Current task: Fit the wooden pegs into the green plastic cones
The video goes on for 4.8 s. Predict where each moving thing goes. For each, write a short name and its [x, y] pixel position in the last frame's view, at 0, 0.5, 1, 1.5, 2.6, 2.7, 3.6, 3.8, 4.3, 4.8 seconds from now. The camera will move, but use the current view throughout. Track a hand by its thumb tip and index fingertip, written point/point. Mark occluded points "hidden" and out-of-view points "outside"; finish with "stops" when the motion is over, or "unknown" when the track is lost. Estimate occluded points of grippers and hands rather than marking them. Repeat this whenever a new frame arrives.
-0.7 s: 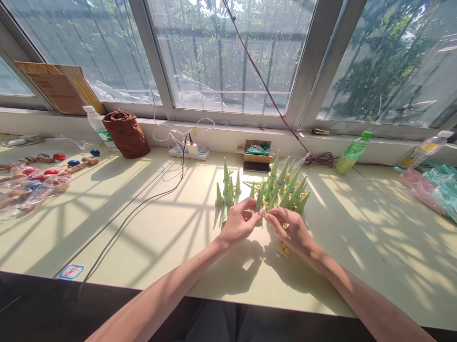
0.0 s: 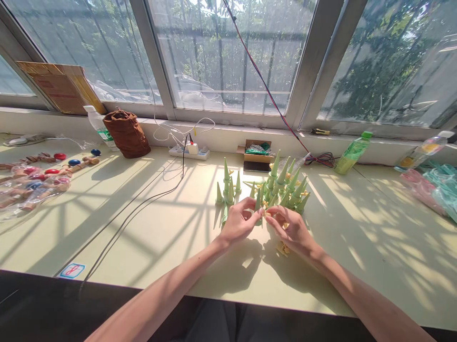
right hand: [269, 218]/[267, 215] [269, 219]/[271, 225] [270, 216]/[274, 226] [269, 218]/[266, 213] [271, 217]/[274, 229] [270, 217]/[270, 224] [269, 220]/[272, 227] [269, 219]/[274, 229] [268, 220]/[267, 218] [269, 219]/[269, 224]

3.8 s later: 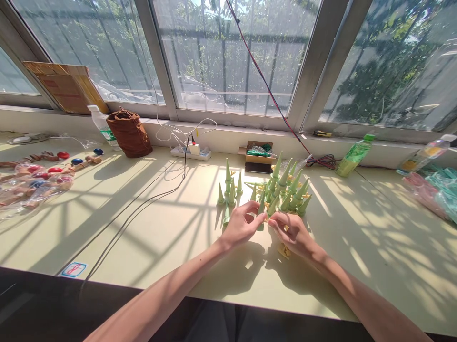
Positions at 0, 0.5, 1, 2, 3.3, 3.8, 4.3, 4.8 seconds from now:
green plastic cone: [261, 208] [260, 209] [260, 210] [259, 209] [262, 209] [263, 208] [244, 186] [224, 142]
small wooden peg: [266, 219] [266, 217] [267, 219] [267, 216] [268, 219] [268, 218] [249, 196] [231, 147]
left hand: [268, 214]/[264, 214] [268, 211]/[263, 213] [271, 215]/[266, 212] [270, 211]/[266, 212] [267, 215]/[263, 209] [266, 216]/[266, 210] [248, 196]/[248, 191] [233, 148]/[226, 148]
right hand: [271, 221]/[275, 231] [270, 221]/[269, 220] [271, 221]/[271, 225] [270, 222]/[270, 219] [270, 221]/[271, 223] [270, 222]/[271, 224] [269, 219]/[267, 219] [266, 222]/[266, 231]

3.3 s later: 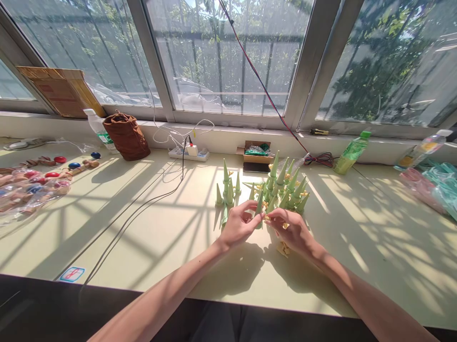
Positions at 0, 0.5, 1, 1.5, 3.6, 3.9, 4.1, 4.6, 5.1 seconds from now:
green plastic cone: [260, 208] [261, 208] [241, 186] [220, 143] [247, 186] stops
tall green plastic cone: [226, 175] [226, 175] [226, 175] [226, 175] hidden hidden [213, 168] [198, 187] [198, 187]
small wooden peg: [266, 219] [266, 217] [247, 196] [228, 147] hidden hidden hidden hidden hidden
left hand: [265, 214]/[262, 209] [264, 215]/[264, 209] [246, 196]/[246, 191] [230, 148]/[223, 148] [241, 176]/[239, 178] unknown
right hand: [269, 220]/[269, 222] [269, 221]/[270, 223] [268, 218]/[266, 218] [265, 221]/[265, 230] [264, 223]/[270, 235] [264, 224]/[269, 235] [264, 224]/[269, 236] [268, 218]/[265, 212] [262, 230]/[265, 235]

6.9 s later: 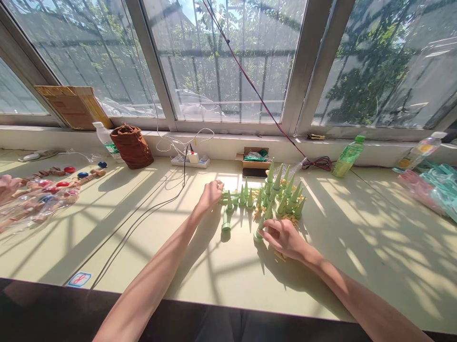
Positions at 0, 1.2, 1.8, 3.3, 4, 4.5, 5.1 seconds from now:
green plastic cone: [261, 227] [267, 219] [268, 215] [267, 215] [256, 214] [257, 214] [257, 218]
small wooden peg: hidden hidden hidden [280, 219] [269, 215] stops
left hand: [223, 184]/[224, 187] [266, 223]/[263, 230] [265, 222]/[262, 228] [267, 223]/[262, 229] [259, 204]/[256, 214] [256, 204]/[258, 211] [260, 208]/[255, 214]
right hand: [262, 232]/[266, 237] [270, 231]/[277, 237] [273, 228]/[277, 233] [281, 225]/[284, 227] [272, 220]/[269, 220] [273, 219]/[272, 221] [273, 218]/[273, 219]

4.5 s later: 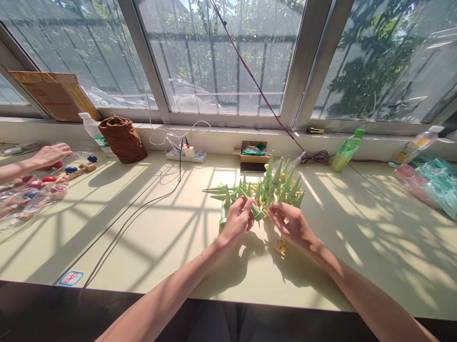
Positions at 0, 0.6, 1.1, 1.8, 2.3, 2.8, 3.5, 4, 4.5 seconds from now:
green plastic cone: [255, 209] [256, 213] [258, 213] [254, 211] [257, 211] [256, 212] [259, 212] [262, 207] [264, 219]
left hand: [255, 199]/[256, 206] [259, 202]/[254, 209] [264, 206]/[253, 213] [264, 208]/[254, 213] [266, 216]/[255, 220] [263, 209]/[256, 213] [264, 221]/[264, 217] [256, 201]/[253, 204] [265, 211]/[261, 208]
right hand: [271, 213]/[270, 215] [272, 213]/[272, 213] [269, 215]/[269, 216] [268, 216]/[269, 219] [266, 215]/[273, 224] [266, 216]/[265, 217] [266, 214]/[276, 226] [272, 210]/[276, 219] [270, 213]/[278, 223]

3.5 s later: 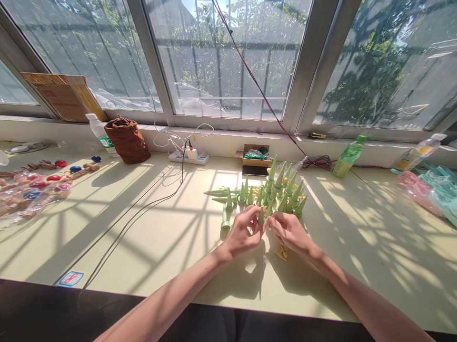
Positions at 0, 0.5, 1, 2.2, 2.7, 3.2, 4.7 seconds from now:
left hand: [266, 225]/[266, 221] [259, 205]/[255, 208] [267, 215]/[263, 212] [261, 206]/[264, 230] [268, 217]/[264, 219] [266, 220]/[272, 215] [270, 218]/[262, 211]
right hand: [269, 218]/[278, 230] [275, 215]/[278, 224] [272, 217]/[280, 227] [272, 218]/[271, 222] [274, 216]/[279, 227] stops

